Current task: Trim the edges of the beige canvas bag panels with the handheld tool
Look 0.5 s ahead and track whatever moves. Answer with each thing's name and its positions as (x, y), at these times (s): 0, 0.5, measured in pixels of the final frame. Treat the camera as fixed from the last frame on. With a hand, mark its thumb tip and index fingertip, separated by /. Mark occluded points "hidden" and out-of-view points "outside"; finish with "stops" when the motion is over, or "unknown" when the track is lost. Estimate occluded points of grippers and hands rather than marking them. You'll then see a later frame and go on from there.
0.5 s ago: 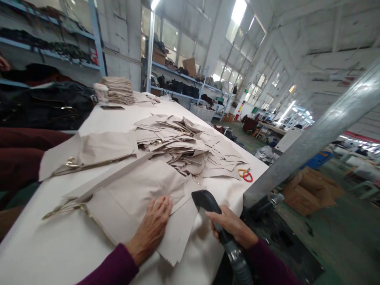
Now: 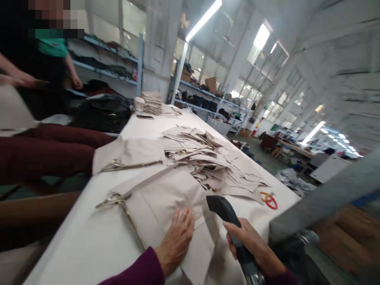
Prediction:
beige canvas bag panel: (163, 207) (173, 207)

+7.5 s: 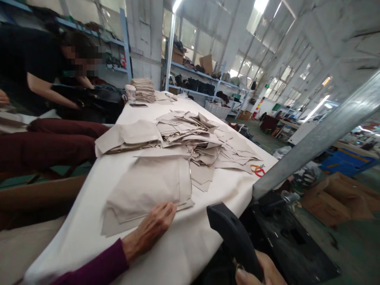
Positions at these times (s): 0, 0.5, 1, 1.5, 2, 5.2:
black handheld thread trimmer: hidden (192, 223) (208, 211) (202, 206) (186, 189) (181, 212)
beige canvas bag panel: (150, 186) (148, 186) (147, 184) (142, 200) (140, 207) (154, 219)
left hand: (167, 216)/(176, 214) (160, 211)/(170, 212) (160, 212)/(169, 216) (159, 222)/(162, 233) (167, 197)/(170, 187) (139, 186)/(148, 174)

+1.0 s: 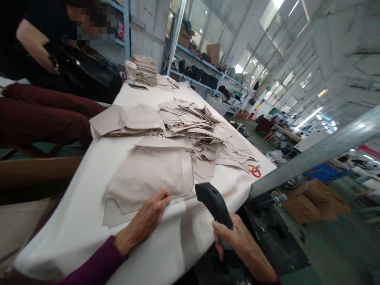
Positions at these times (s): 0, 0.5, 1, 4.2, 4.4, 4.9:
black handheld thread trimmer: (217, 208) (211, 202) (194, 184) (195, 208) (177, 198) (177, 199)
beige canvas bag panel: (151, 174) (147, 190) (142, 197) (164, 213) (155, 223) (159, 228)
left hand: (165, 204)/(173, 208) (164, 214)/(167, 225) (170, 189)/(173, 179) (151, 178)/(157, 165) (151, 185)/(159, 168) (156, 193)/(163, 175)
right hand: (210, 222)/(215, 234) (206, 210)/(209, 222) (189, 192)/(193, 200) (196, 238)/(195, 232) (173, 222)/(174, 222) (170, 215)/(173, 217)

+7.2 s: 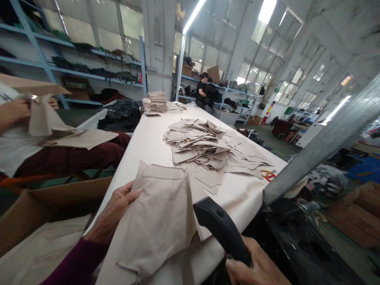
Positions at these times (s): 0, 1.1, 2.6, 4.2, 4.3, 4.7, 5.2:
black handheld thread trimmer: (221, 228) (213, 201) (197, 220) (191, 204) (190, 202) (217, 210) (220, 213)
beige canvas bag panel: (159, 218) (167, 224) (180, 219) (193, 222) (193, 222) (192, 216) (194, 228)
left hand: (150, 192)/(151, 178) (168, 182)/(172, 171) (164, 184)/(166, 188) (173, 187)/(170, 197) (173, 187)/(170, 197) (171, 184)/(172, 190) (181, 203)/(186, 201)
right hand: (226, 262)/(225, 255) (211, 213)/(215, 221) (197, 239)/(199, 236) (186, 214)/(190, 223) (186, 210)/(190, 219) (214, 228)/(220, 244) unknown

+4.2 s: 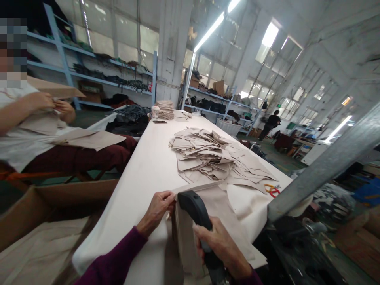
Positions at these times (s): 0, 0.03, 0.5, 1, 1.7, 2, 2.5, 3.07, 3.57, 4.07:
black handheld thread trimmer: (198, 214) (198, 211) (225, 223) (228, 225) (232, 230) (218, 230) (215, 227) (206, 229) (208, 227) (205, 228)
beige canvas bag panel: (199, 234) (199, 234) (197, 228) (202, 240) (203, 243) (202, 244) (196, 237) (194, 240) stops
left hand: (180, 196)/(176, 205) (180, 196)/(176, 205) (179, 192)/(179, 198) (189, 212)/(194, 211) (185, 224)/(191, 222) (182, 223)/(188, 223) (174, 223)/(179, 222) (171, 224)/(175, 224) stops
right hand: (194, 224)/(196, 234) (194, 220)/(196, 230) (222, 241)/(227, 259) unknown

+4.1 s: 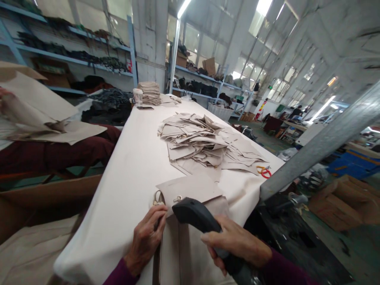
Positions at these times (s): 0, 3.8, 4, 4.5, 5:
beige canvas bag panel: (190, 234) (136, 134) stops
beige canvas bag panel: hidden (201, 166) (201, 163) (202, 159) (205, 152)
left hand: (163, 214)/(167, 216) (179, 184)/(189, 173) (190, 187)/(190, 169) (178, 152)/(179, 148) (183, 140)/(184, 144)

